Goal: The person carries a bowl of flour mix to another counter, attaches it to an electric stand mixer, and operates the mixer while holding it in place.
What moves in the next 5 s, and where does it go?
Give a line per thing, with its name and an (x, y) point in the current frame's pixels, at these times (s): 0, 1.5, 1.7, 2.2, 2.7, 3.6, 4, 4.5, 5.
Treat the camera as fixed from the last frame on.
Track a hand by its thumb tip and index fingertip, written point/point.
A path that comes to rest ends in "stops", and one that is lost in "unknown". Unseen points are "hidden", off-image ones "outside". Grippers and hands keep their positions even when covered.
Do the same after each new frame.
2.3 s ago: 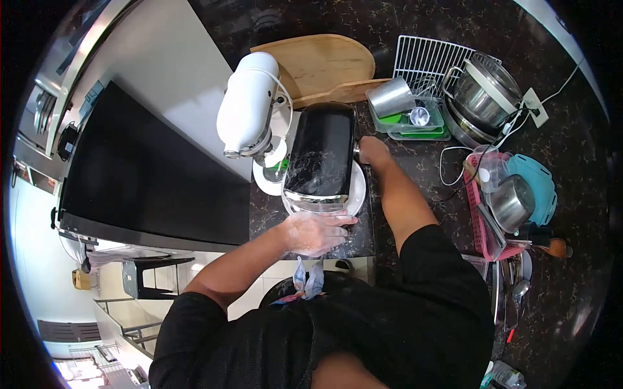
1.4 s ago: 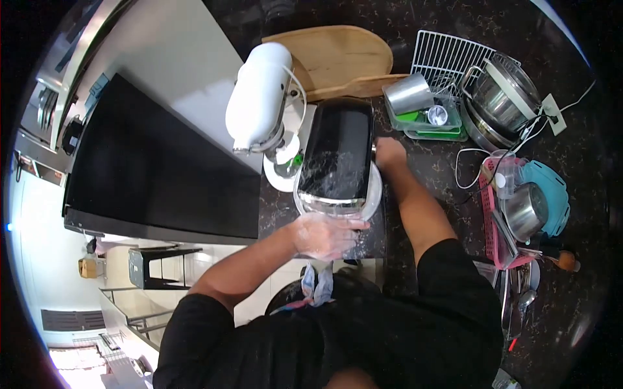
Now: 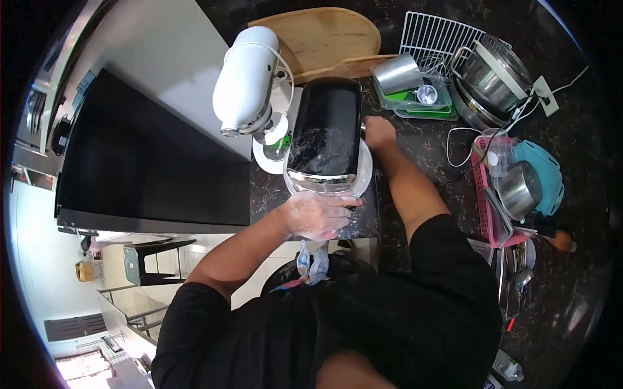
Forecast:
left hand: (335, 229)/(344, 220) (333, 228)/(344, 221) (333, 228)/(346, 220) (333, 229)/(345, 221) (333, 228)/(345, 221) (333, 228)/(345, 221) (333, 228)/(339, 222) (331, 229)/(342, 223) (296, 150)/(297, 137)
right hand: (369, 130)/(368, 127) (364, 120)/(360, 123) (364, 120)/(360, 124) (364, 119)/(361, 125) (364, 120)/(361, 124) (367, 118)/(364, 124) (366, 123)/(363, 129) (368, 123)/(366, 131) (362, 148)/(360, 136)

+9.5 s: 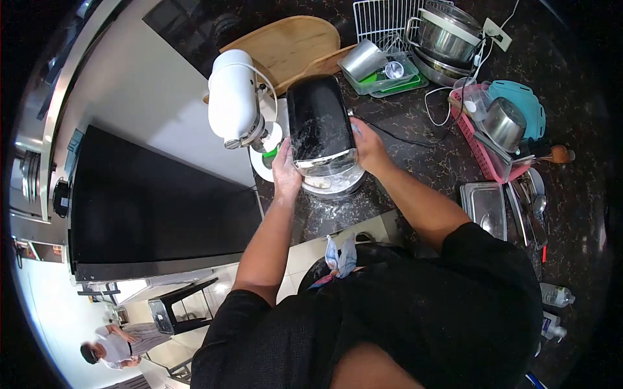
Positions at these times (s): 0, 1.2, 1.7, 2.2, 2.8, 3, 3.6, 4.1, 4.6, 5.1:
left hand: (302, 154)/(293, 136) (298, 150)/(290, 136) (294, 152)/(289, 137) (294, 152)/(291, 137) (290, 150)/(291, 139) stops

